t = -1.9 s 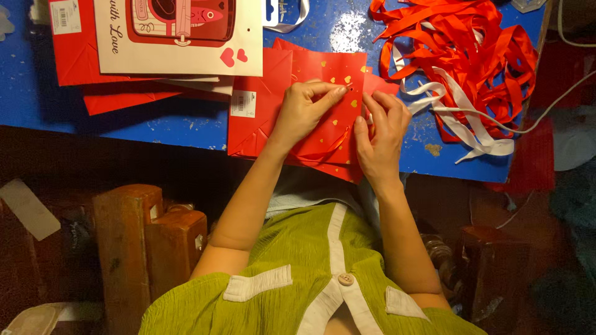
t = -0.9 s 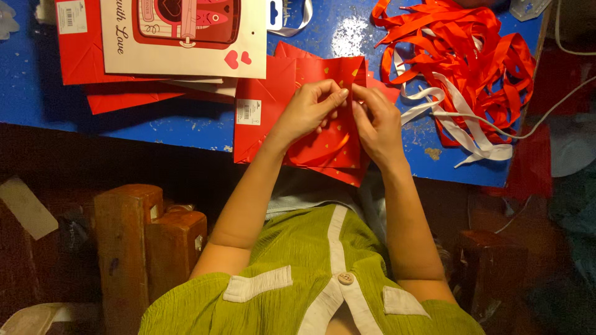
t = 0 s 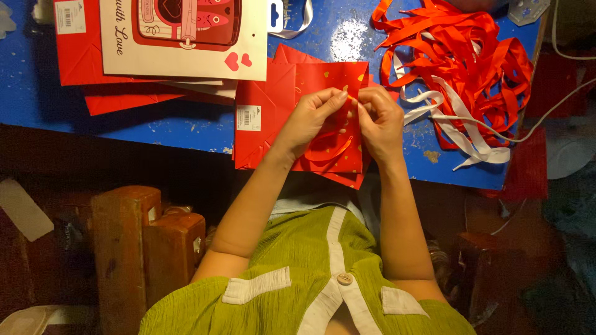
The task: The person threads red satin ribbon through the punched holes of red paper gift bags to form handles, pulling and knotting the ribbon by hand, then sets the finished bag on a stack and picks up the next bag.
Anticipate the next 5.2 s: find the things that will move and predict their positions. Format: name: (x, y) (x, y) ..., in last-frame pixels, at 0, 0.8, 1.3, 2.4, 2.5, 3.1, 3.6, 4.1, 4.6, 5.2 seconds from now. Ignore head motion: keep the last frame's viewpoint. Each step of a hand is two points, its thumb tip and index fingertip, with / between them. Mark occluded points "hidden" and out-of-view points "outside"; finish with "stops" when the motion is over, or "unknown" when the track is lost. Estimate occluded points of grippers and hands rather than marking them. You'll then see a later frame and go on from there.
red satin ribbon: (328, 149) (318, 134) (321, 132) (339, 131) (338, 133) (337, 133) (332, 130) (333, 126) (375, 103) (378, 117)
left hand: (341, 93)/(350, 104) (316, 88)/(329, 95) (312, 87)/(330, 98) (327, 103)/(339, 114) (328, 105)/(340, 112) (328, 106)/(340, 110) (326, 104)/(339, 108) (330, 105)/(346, 110) (352, 126)/(347, 101) (354, 130)/(347, 87)
right hand: (358, 103)/(357, 100) (369, 97)/(370, 92) (356, 106)/(358, 95) (369, 103)/(370, 99) (365, 107)/(365, 95) (364, 118)/(365, 101) (371, 104)/(372, 98) (374, 101)/(372, 96) (412, 97)/(404, 90) (418, 126)/(406, 102)

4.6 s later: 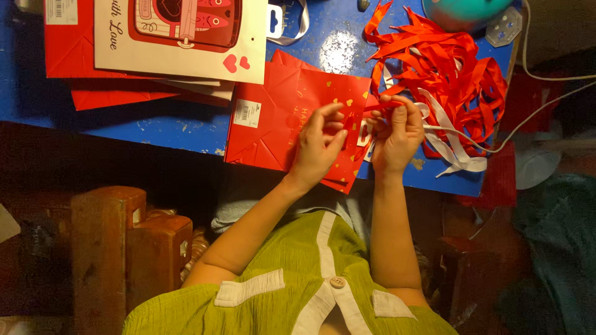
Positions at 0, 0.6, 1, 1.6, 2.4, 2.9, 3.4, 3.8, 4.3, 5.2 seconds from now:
red gift bag with gold hearts: (296, 120) (297, 120) (293, 115) (303, 119) (305, 120) (323, 125) (402, 61) (385, 56) (378, 55) (349, 77)
red satin ribbon: (372, 110) (378, 118) (353, 122) (372, 108) (402, 85) stops
left hand: (345, 132)/(341, 108) (348, 136)/(342, 94) (339, 128)/(334, 77) (358, 138)/(361, 93) (345, 168)/(350, 134) (367, 183)/(372, 155) (366, 177)/(375, 146) (343, 189)/(370, 150) (346, 179)/(370, 154) (328, 134)/(325, 105)
right hand: (402, 106)/(395, 100) (410, 133)/(399, 110) (349, 148)/(335, 135) (387, 144)/(376, 124) (394, 153)/(399, 133) (376, 148)/(375, 134) (438, 111)/(441, 95) (443, 82)/(443, 59) (430, 95)/(440, 68) (419, 115)/(430, 96)

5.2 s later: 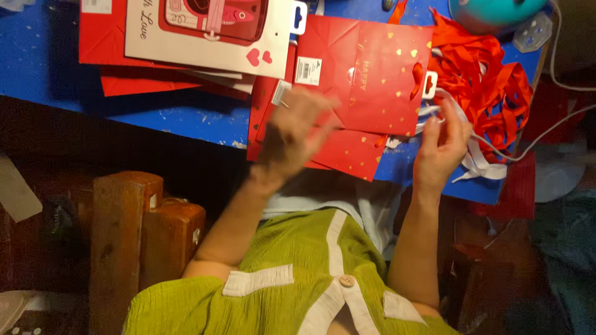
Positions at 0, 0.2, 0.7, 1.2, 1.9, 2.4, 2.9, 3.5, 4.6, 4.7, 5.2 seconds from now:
red gift bag with gold hearts: (361, 74) (358, 77) (380, 40) stops
white 'Packed with Love' gift bag: (209, 22) (208, 19) (237, 37) (337, 96) (336, 96) (334, 94) (332, 93) (337, 95) (333, 94) stops
red satin ribbon: hidden hidden hidden hidden (431, 61) (493, 77) (435, 101) (448, 133) (351, 109) (351, 110) (352, 116)
left hand: (338, 130)/(336, 101) (297, 88)/(288, 39) (294, 85)/(303, 51) (394, 168)/(388, 111) (380, 129)/(376, 114) (378, 126)/(373, 116) (368, 125)/(361, 126) (372, 129)/(377, 120) (355, 108)/(352, 110) (356, 109)/(353, 110) (357, 113)/(353, 113)
right hand: (430, 117)/(442, 98) (386, 108)/(394, 89) (338, 141)/(341, 118) (412, 132)/(396, 116) (434, 59)/(438, 59) (529, 40)/(526, 50) (390, 117)/(390, 111) (384, 133)/(387, 126) (382, 129)/(385, 125) (384, 130)/(390, 123) (370, 136)/(373, 130)

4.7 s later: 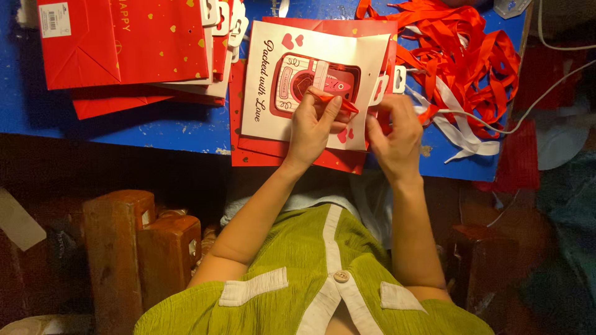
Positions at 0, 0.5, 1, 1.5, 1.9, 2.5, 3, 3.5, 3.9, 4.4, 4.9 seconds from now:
red satin ribbon: (333, 100) (335, 106) (324, 103) (319, 95) (330, 100) (313, 97) (318, 103) (312, 98) (312, 96) (323, 76) (325, 78)
left hand: (338, 98)/(336, 99) (340, 103)/(336, 103) (320, 97)/(317, 94) (315, 94)/(312, 89) (336, 114)/(339, 91) (324, 96)/(328, 94) (347, 113)/(348, 106) (332, 96)/(334, 95) (329, 95)/(332, 92) (349, 113)/(345, 106) (344, 110)/(332, 114)
right hand: (369, 117)/(374, 109) (355, 124)/(358, 118) (359, 113)/(361, 114) (355, 117)/(361, 104) (357, 116)/(362, 111) (355, 123)/(360, 116) (359, 124)/(362, 115) (357, 122)/(365, 113) (357, 123)/(361, 112) (358, 123)/(361, 112) (357, 110)/(364, 108)

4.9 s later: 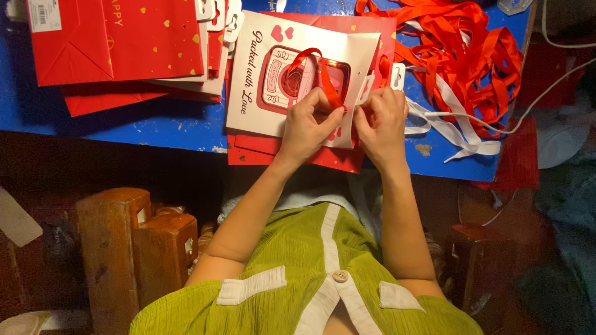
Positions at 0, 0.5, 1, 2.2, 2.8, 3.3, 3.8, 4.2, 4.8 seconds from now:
white 'Packed with Love' gift bag: (302, 80) (306, 79) (310, 80) (299, 93) (298, 93) (298, 94) (292, 101) stops
red satin ribbon: (323, 76) (317, 76) (313, 80) (334, 109) (335, 114) (337, 116) (327, 127) stops
left hand: (343, 109)/(330, 113) (332, 97)/(319, 100) (322, 92)/(321, 84) (324, 87)/(335, 63) (338, 79)/(339, 67) (343, 77)/(343, 64) (343, 84)/(342, 77) (334, 70)/(338, 83) (341, 91)/(340, 83)
right hand: (356, 109)/(363, 107) (368, 105)/(368, 99) (366, 106)/(373, 93) (358, 117)/(368, 81) (357, 119)/(364, 82) (356, 119)/(361, 83) (363, 114)/(358, 95) (352, 101)/(355, 88) (369, 90)/(371, 83)

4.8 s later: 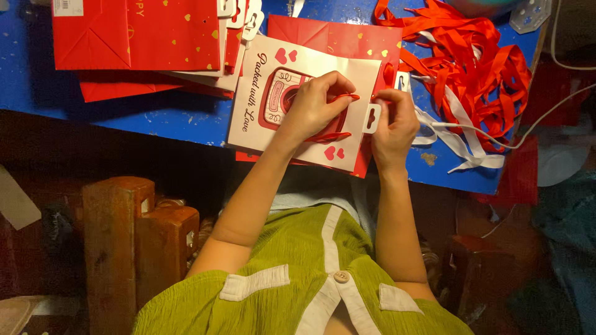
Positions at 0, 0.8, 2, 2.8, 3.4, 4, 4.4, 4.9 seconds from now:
red satin ribbon: (333, 130) (332, 116) (336, 119) (345, 113) (345, 114) (372, 96) (365, 87) (371, 86)
left hand: (351, 98)/(350, 90) (343, 102)/(343, 92) (345, 104)/(342, 100) (334, 106)/(343, 88) (339, 105)/(338, 80) (347, 129)/(344, 94) (343, 125)/(346, 86) (340, 120)/(345, 85)
right hand: (379, 99)/(381, 92) (361, 111)/(373, 87) (363, 108)/(375, 94) (374, 101)/(382, 95) (369, 105)/(377, 95) (415, 100)/(417, 85) (351, 121)/(338, 109) (385, 130)/(374, 119)

